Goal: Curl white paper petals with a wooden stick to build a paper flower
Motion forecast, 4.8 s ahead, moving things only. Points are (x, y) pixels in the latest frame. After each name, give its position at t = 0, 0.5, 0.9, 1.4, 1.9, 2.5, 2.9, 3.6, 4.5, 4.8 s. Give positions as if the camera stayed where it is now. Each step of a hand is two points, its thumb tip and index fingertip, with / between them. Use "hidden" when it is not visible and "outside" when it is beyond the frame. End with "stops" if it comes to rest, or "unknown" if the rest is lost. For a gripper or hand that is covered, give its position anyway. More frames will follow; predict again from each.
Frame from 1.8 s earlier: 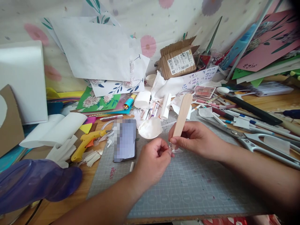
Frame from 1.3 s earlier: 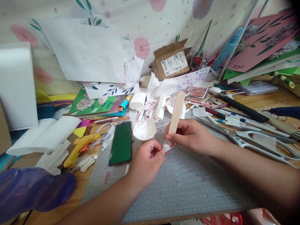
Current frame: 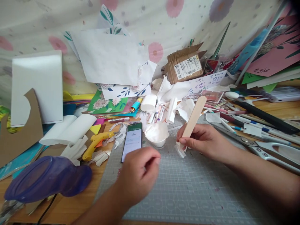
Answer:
flat wooden craft stick: (194, 119) (193, 119) (194, 118) (194, 118) (195, 118) (195, 117) (195, 118) (195, 118) (195, 118) (210, 116)
white paper petal piece: (180, 149) (179, 150) (180, 150) (180, 150) (180, 150) (180, 150) (180, 151) (180, 151) (181, 150) (188, 151)
left hand: (154, 157)/(158, 164) (130, 148)/(136, 143) (132, 149)/(137, 143) (126, 148)/(133, 144) (130, 147)/(135, 142) (121, 150)/(130, 149) (122, 152)/(132, 151) (123, 153)/(134, 150) (120, 149)/(127, 146) (170, 154)/(169, 162)
right hand: (177, 140)/(182, 146) (177, 140)/(182, 145) (178, 141)/(181, 145) (179, 140)/(182, 145) (178, 140)/(182, 146) (179, 141)/(181, 145) (179, 141)/(181, 146) (179, 141)/(181, 146) (178, 141)/(182, 144) (187, 141)/(190, 144)

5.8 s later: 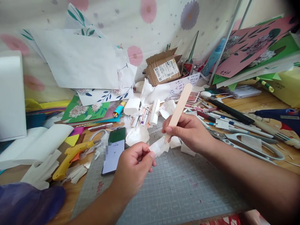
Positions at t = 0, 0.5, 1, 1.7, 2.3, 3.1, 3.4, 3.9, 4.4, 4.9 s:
flat wooden craft stick: (179, 109) (184, 105) (182, 108) (185, 121) (194, 121) (195, 121) (196, 121) (198, 120) (202, 125) (195, 126)
white paper petal piece: (160, 146) (165, 136) (163, 140) (157, 166) (155, 164) (156, 163) (157, 164) (157, 163) (157, 160) (154, 158)
left hand: (155, 153)/(152, 161) (121, 136)/(125, 141) (133, 142)/(137, 142) (160, 161)/(156, 163) (158, 160)/(156, 165) (159, 160)/(157, 165) (160, 160)/(158, 164) (160, 159)/(150, 160) (152, 161)/(154, 168) (148, 157)/(151, 166)
right hand: (164, 130)/(165, 130) (167, 122)/(169, 122) (165, 127)/(166, 128) (167, 145)/(169, 151) (168, 149)/(173, 152) (168, 151)/(174, 155) (168, 150)/(174, 155) (166, 154)/(170, 158) (163, 157)/(166, 161) (161, 155)/(163, 158)

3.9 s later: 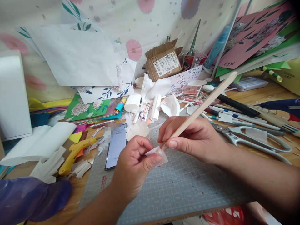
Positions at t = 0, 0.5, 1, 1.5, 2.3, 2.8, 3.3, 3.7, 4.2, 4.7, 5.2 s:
flat wooden craft stick: (199, 111) (204, 116) (197, 117) (196, 103) (193, 107) (196, 110) (201, 109) (202, 110) (201, 111) (203, 111) (204, 112)
white paper petal piece: (158, 156) (157, 154) (155, 152) (151, 136) (152, 147) (152, 155) stops
left hand: (161, 153)/(151, 154) (153, 155)/(156, 161) (149, 151)/(152, 160) (130, 141)/(132, 146) (143, 149)/(144, 135) (155, 149)/(153, 156) (155, 150)/(154, 157) (156, 151)/(154, 158) (157, 150)/(155, 158) (157, 152)/(156, 158) (155, 151)/(154, 157)
right hand: (166, 146)/(171, 150) (163, 150)/(167, 153) (161, 148)/(164, 151) (165, 127)/(165, 130) (166, 134)/(165, 136) (170, 138)/(171, 142) (172, 142)/(173, 145) (171, 142)/(175, 147) (172, 142)/(176, 147) (171, 143)/(175, 149) (168, 146)/(173, 150)

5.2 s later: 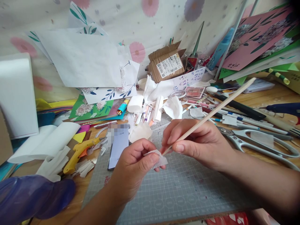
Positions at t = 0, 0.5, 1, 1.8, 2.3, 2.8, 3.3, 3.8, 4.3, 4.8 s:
flat wooden craft stick: (209, 116) (214, 115) (214, 117) (204, 105) (205, 101) (163, 103) (171, 103) (215, 94) (173, 128) (181, 124)
white paper petal piece: (158, 158) (158, 159) (156, 153) (153, 139) (158, 128) (136, 134) (143, 130) (140, 134) stops
left hand: (158, 153)/(157, 159) (158, 155)/(157, 161) (152, 161)/(154, 166) (137, 143)/(138, 150) (133, 138)/(136, 141) (117, 130)/(125, 130) (137, 138)/(146, 135) (123, 129)/(129, 129) (172, 205)/(180, 212) (105, 163)/(113, 159)
right hand: (172, 149)/(177, 153) (173, 150)/(179, 158) (169, 151)/(170, 153) (171, 126)/(170, 126) (171, 119)/(173, 120) (141, 123)/(144, 124) (151, 120)/(152, 120) (184, 110)/(180, 114) (164, 140)/(168, 144) (169, 134)/(170, 138)

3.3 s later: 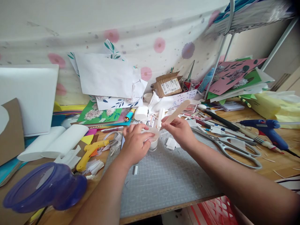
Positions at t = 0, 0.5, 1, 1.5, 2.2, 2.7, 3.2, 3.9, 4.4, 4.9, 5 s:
flat wooden craft stick: (176, 112) (204, 108) (176, 132) (182, 129) (183, 128) (176, 133) (177, 130) (187, 121) (194, 119) stops
white paper petal piece: (171, 144) (171, 144) (171, 144) (171, 144) (171, 144) (171, 144) (173, 145) (175, 143) (177, 143) stops
left hand: (148, 138)/(154, 136) (140, 129)/(144, 130) (180, 179)/(185, 183) (120, 158)/(126, 156) (112, 158)/(116, 154) (156, 169)/(166, 169) (166, 164)/(170, 164) (172, 151)/(173, 157) (177, 144)/(176, 151) stops
right hand: (162, 124)/(162, 124) (185, 117)/(182, 120) (169, 141)/(172, 145) (173, 137)/(173, 140) (174, 136)/(173, 140) (171, 140)/(171, 145) (172, 139)/(172, 144) (176, 131)/(175, 137) (183, 130)/(179, 136) stops

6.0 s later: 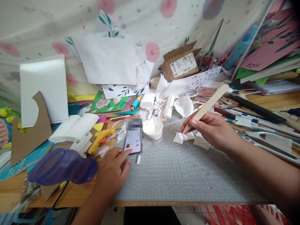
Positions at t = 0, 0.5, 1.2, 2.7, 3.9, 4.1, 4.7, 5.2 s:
flat wooden craft stick: (206, 108) (211, 106) (208, 108) (215, 110) (219, 114) stops
left hand: (126, 159)/(131, 152) (186, 139)/(183, 145) (181, 140)/(180, 146) (180, 140)/(179, 146) (181, 140)/(178, 144) (179, 138)/(178, 143) (179, 140)/(176, 145) (180, 140)/(176, 145)
right hand: (189, 121)/(186, 127) (193, 120)/(188, 126) (193, 122)/(188, 130) (191, 127)/(187, 132) (190, 132)/(187, 137) (189, 131)/(187, 136) stops

